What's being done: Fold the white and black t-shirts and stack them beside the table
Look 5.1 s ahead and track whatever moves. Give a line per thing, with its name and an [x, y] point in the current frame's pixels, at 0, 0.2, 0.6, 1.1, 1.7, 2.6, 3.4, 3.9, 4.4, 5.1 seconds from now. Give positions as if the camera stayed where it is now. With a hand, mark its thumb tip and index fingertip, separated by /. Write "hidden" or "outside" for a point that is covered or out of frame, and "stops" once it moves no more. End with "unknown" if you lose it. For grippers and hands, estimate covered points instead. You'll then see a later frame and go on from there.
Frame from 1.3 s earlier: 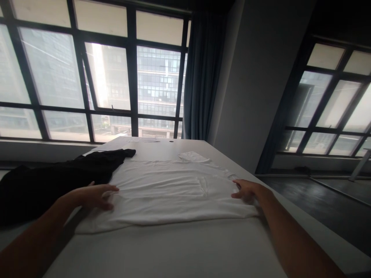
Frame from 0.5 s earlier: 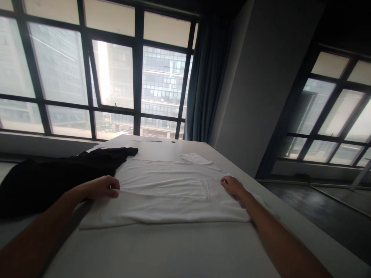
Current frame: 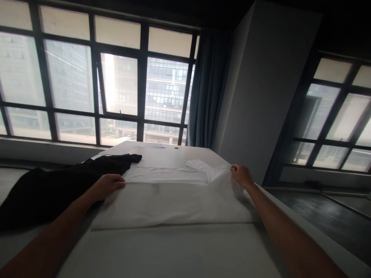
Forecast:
white t-shirt: [177, 197] [175, 199] [179, 199] [182, 199] [178, 200] [180, 203] [170, 197] [175, 201] [182, 206] [179, 207]
left hand: [125, 185]/[124, 185] [128, 188]/[129, 182] [130, 221]/[139, 193] [129, 221]/[136, 196] [126, 201]/[128, 192] [147, 206]/[150, 200] [139, 169]/[141, 167] [135, 162]/[135, 162] [125, 180]/[128, 180] [130, 189]/[133, 185]
right hand: [231, 170]/[230, 169] [222, 180]/[223, 177] [225, 197]/[226, 191] [232, 196]/[236, 192] [236, 199]/[239, 195] [217, 192]/[219, 194] [201, 167]/[200, 164] [222, 164]/[223, 161] [234, 185]/[239, 192] [225, 193]/[226, 187]

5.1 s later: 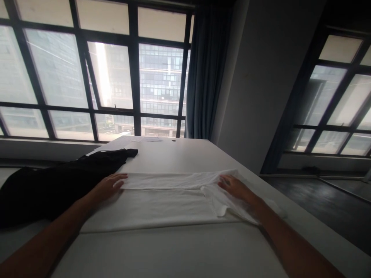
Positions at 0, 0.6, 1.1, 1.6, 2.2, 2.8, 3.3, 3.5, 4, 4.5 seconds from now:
white t-shirt: [173, 199] [173, 202] [169, 200] [166, 195] [164, 189] [177, 201] [178, 201] [178, 202] [177, 187] [177, 187]
left hand: [123, 184]/[127, 180] [128, 190]/[129, 183] [133, 200]/[130, 190] [132, 191]/[134, 185] [134, 197]/[132, 204] [150, 216]/[159, 214] [143, 221]/[149, 220] [148, 212]/[152, 215] [151, 182]/[153, 179] [159, 187]/[157, 179]
right hand: [219, 184]/[220, 178] [217, 183]/[222, 179] [203, 174]/[205, 168] [187, 166]/[196, 165] [173, 160]/[177, 156] [197, 181]/[196, 181] [217, 220]/[202, 204] [207, 212]/[203, 210] [203, 180]/[204, 181] [197, 188]/[197, 180]

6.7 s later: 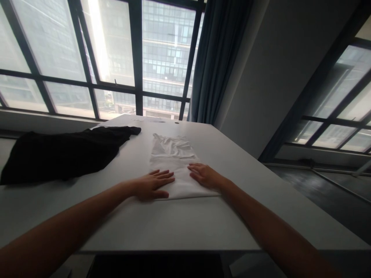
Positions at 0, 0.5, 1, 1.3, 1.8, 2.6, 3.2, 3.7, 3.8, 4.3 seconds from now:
white t-shirt: [176, 168] [179, 170] [185, 172] [172, 160] [175, 163] [171, 163] [169, 163] [173, 158] [173, 160] [175, 163]
left hand: [167, 195]/[175, 179] [153, 178]/[156, 176] [153, 165]/[152, 170] [150, 150]/[146, 147] [163, 164]/[166, 157] [168, 151]/[165, 146] [156, 150]/[150, 146] [170, 171]/[169, 162] [167, 170]/[165, 161] [161, 169]/[152, 159]
right hand: [191, 174]/[186, 167] [205, 176]/[197, 170] [208, 167]/[204, 169] [193, 154]/[194, 149] [186, 163]/[185, 155] [169, 152]/[170, 147] [179, 153]/[184, 149] [176, 166]/[178, 159] [180, 165]/[182, 158] [191, 158]/[197, 157]

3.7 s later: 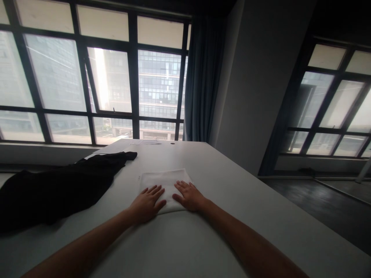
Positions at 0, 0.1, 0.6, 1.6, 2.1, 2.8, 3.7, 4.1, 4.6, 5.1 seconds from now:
white t-shirt: [166, 190] [167, 192] [170, 193] [213, 181] [246, 180] [255, 185] [257, 188] stops
black t-shirt with pink print: [89, 174] [89, 174] [89, 174] [89, 174] [89, 174] [86, 178] [153, 196] [164, 204] [165, 165] [169, 187]
left hand: [166, 201]/[165, 190] [163, 200]/[161, 189] [157, 199]/[148, 187] [156, 201]/[154, 192] [156, 201]/[155, 192] [93, 176]/[89, 175] [153, 192]/[152, 177] [158, 224]/[171, 203] [130, 173]/[137, 161] [133, 181]/[130, 169]
right hand: [173, 194]/[174, 185] [176, 192]/[179, 184] [188, 182]/[194, 180] [235, 179]/[234, 176] [262, 185]/[271, 182] [231, 185]/[233, 183] [189, 193]/[183, 177] [181, 193]/[176, 179] [205, 167]/[206, 162] [208, 186]/[208, 184]

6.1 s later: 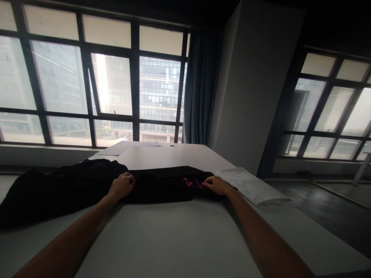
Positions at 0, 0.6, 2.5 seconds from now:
black t-shirt with pink print: [168, 185] [161, 207] [162, 186]
right hand: [202, 185]/[203, 188] [205, 187]/[204, 183] [208, 159]/[208, 157]

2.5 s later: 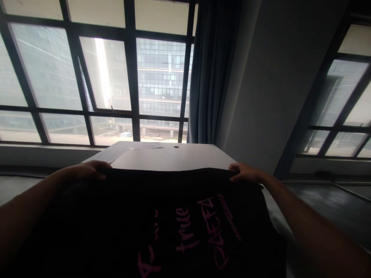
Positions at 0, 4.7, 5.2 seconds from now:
black t-shirt with pink print: [162, 220] [168, 230] [167, 233]
right hand: [230, 180]/[229, 174] [261, 218]/[257, 208] [265, 225]/[257, 211]

